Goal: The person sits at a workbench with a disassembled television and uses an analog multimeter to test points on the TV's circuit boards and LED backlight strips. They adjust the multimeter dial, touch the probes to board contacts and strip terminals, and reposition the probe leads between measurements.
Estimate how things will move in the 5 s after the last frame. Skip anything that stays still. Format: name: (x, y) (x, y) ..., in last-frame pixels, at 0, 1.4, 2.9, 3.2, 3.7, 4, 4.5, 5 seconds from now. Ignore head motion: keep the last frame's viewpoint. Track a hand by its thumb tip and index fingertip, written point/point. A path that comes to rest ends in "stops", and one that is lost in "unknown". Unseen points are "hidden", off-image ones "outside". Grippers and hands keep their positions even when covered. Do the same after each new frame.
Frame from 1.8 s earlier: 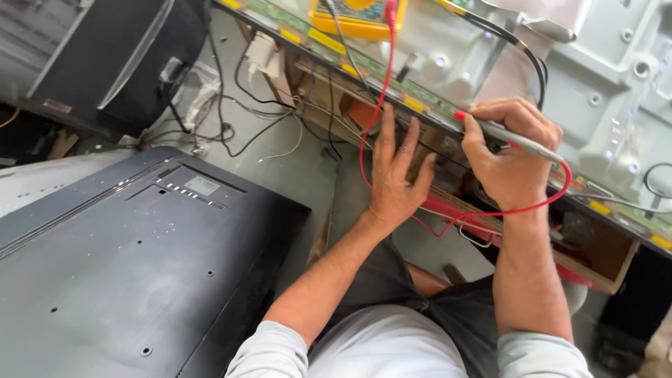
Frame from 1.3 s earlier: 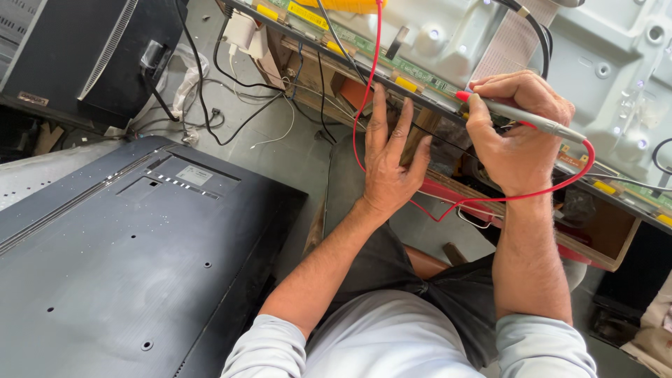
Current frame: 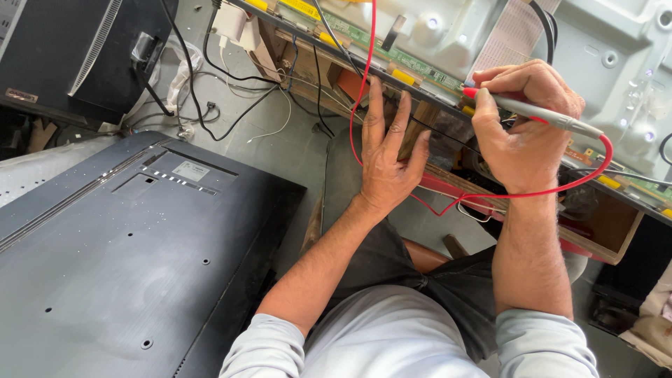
grey multimeter probe with red tip and red lead: (533, 111) (524, 110) (544, 139) (532, 149) (534, 156) (526, 155) (506, 152) (510, 156)
right hand: (488, 92)/(487, 94) (479, 87)/(483, 94) (503, 105)/(511, 107) (494, 116)/(502, 120) (495, 118)/(504, 119) (488, 117)/(500, 117) (476, 120)/(487, 115) (477, 119)/(488, 116)

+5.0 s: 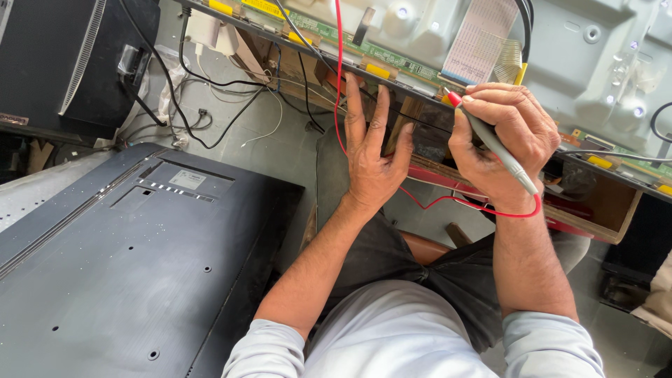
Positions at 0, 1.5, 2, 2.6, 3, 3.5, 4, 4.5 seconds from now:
grey multimeter probe with red tip and red lead: (492, 143) (528, 147) (547, 156) (540, 154) (538, 153) (530, 151) (538, 146) (541, 139)
right hand: (457, 108)/(467, 104) (492, 111)/(503, 109) (510, 119)/(521, 121) (500, 119)/(510, 121) (497, 118)/(510, 118) (491, 116)/(503, 118) (499, 117)/(507, 114) (501, 109)/(507, 112)

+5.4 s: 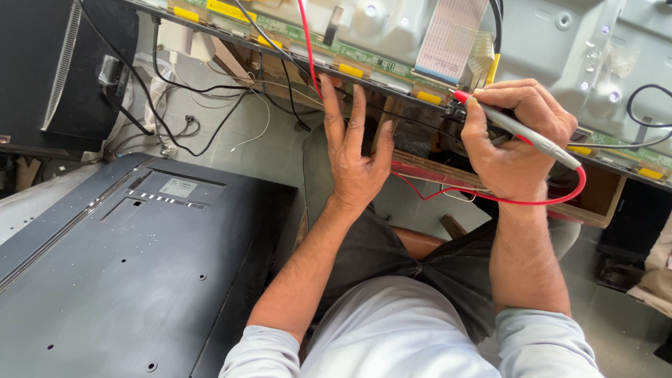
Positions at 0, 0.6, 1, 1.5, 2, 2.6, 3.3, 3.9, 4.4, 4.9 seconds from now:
grey multimeter probe with red tip and red lead: (518, 129) (512, 116) (512, 113) (512, 112) (514, 117) (535, 132) (530, 139) (532, 142) (522, 141) (514, 142)
right hand: (476, 103)/(481, 102) (473, 91)/(481, 90) (474, 91)/(479, 88) (475, 91)/(479, 89) (477, 93)/(483, 93) (490, 101)/(497, 108) (487, 112)/(491, 115) (485, 114)/(492, 116) (478, 114)/(484, 114) (472, 114)/(480, 113)

